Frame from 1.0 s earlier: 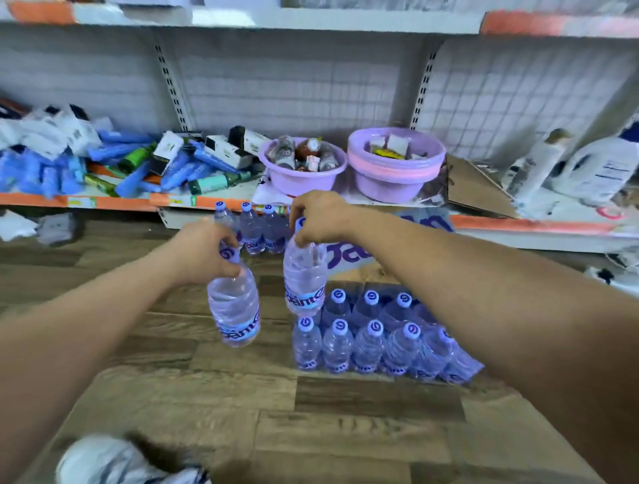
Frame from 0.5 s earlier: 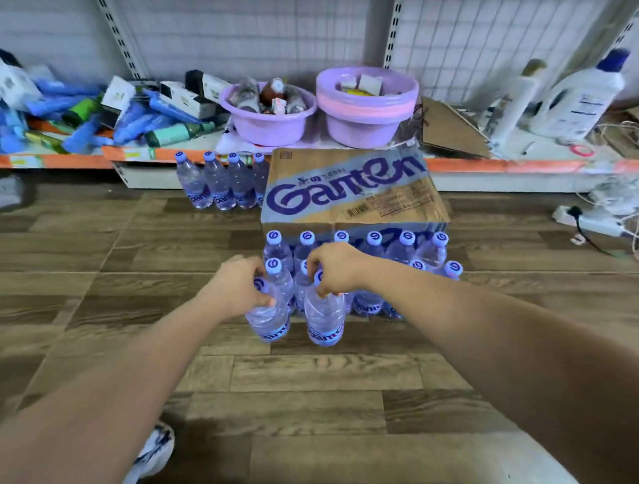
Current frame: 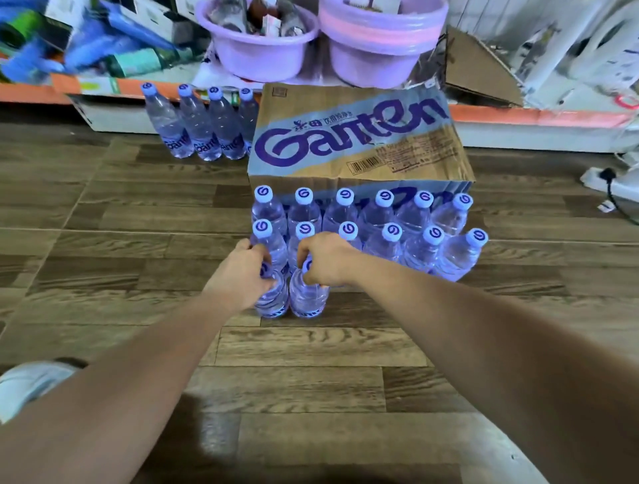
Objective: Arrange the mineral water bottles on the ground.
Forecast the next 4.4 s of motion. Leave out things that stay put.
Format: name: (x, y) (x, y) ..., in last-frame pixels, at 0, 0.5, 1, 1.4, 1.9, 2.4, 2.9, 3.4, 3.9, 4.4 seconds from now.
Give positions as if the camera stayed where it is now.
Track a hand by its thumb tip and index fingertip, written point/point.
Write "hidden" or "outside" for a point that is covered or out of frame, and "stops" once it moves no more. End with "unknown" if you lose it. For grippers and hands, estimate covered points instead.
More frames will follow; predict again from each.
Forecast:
clear Ganten water bottle: (169, 123) (169, 123) (169, 123) (169, 123) (169, 122) (156, 149) (127, 130) (350, 268) (364, 305) (356, 297)
clear Ganten water bottle: (199, 124) (199, 124) (199, 124) (199, 124) (195, 129) (191, 142) (194, 110) (437, 234) (418, 299) (391, 293)
left hand: (275, 278)/(269, 259) (269, 295)/(264, 254) (145, 195)/(139, 159) (129, 122)/(116, 88) (153, 106)/(156, 91) (149, 124)/(144, 119) (117, 61)/(113, 47) (355, 194)/(335, 186) (371, 280)/(363, 253) (355, 277)/(348, 262)
right hand: (306, 275)/(300, 264) (296, 280)/(298, 259) (205, 137)/(213, 116) (171, 99)/(175, 65) (191, 105)/(184, 89) (175, 107)/(174, 104) (156, 14)/(154, 13) (444, 152)/(428, 131) (428, 263)/(414, 244) (397, 269)/(388, 256)

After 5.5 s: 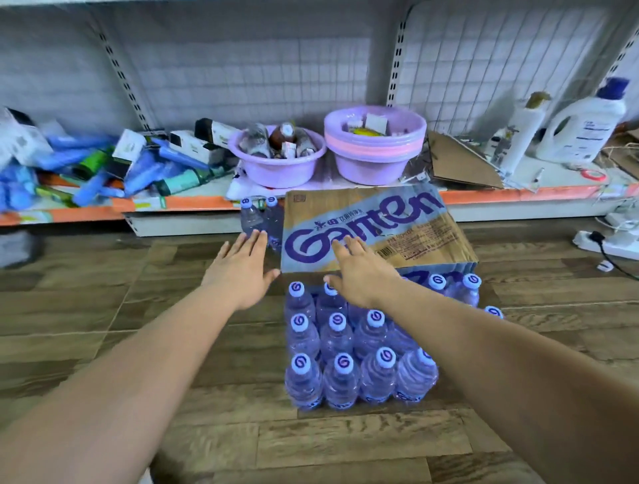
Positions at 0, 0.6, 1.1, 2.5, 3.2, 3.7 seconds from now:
clear Ganten water bottle: (252, 218) (252, 218) (254, 229) (315, 204) (484, 336) (461, 376)
clear Ganten water bottle: (273, 221) (273, 221) (269, 226) (394, 209) (559, 335) (505, 371)
left hand: (278, 263)/(264, 224) (236, 214)/(232, 190) (242, 215)/(249, 205) (321, 151)/(317, 134) (512, 307)/(506, 285) (468, 359)/(469, 348)
right hand: (325, 273)/(336, 236) (263, 217)/(272, 194) (268, 213)/(267, 204) (381, 151)/(369, 140) (562, 298)/(546, 282) (513, 351)/(496, 339)

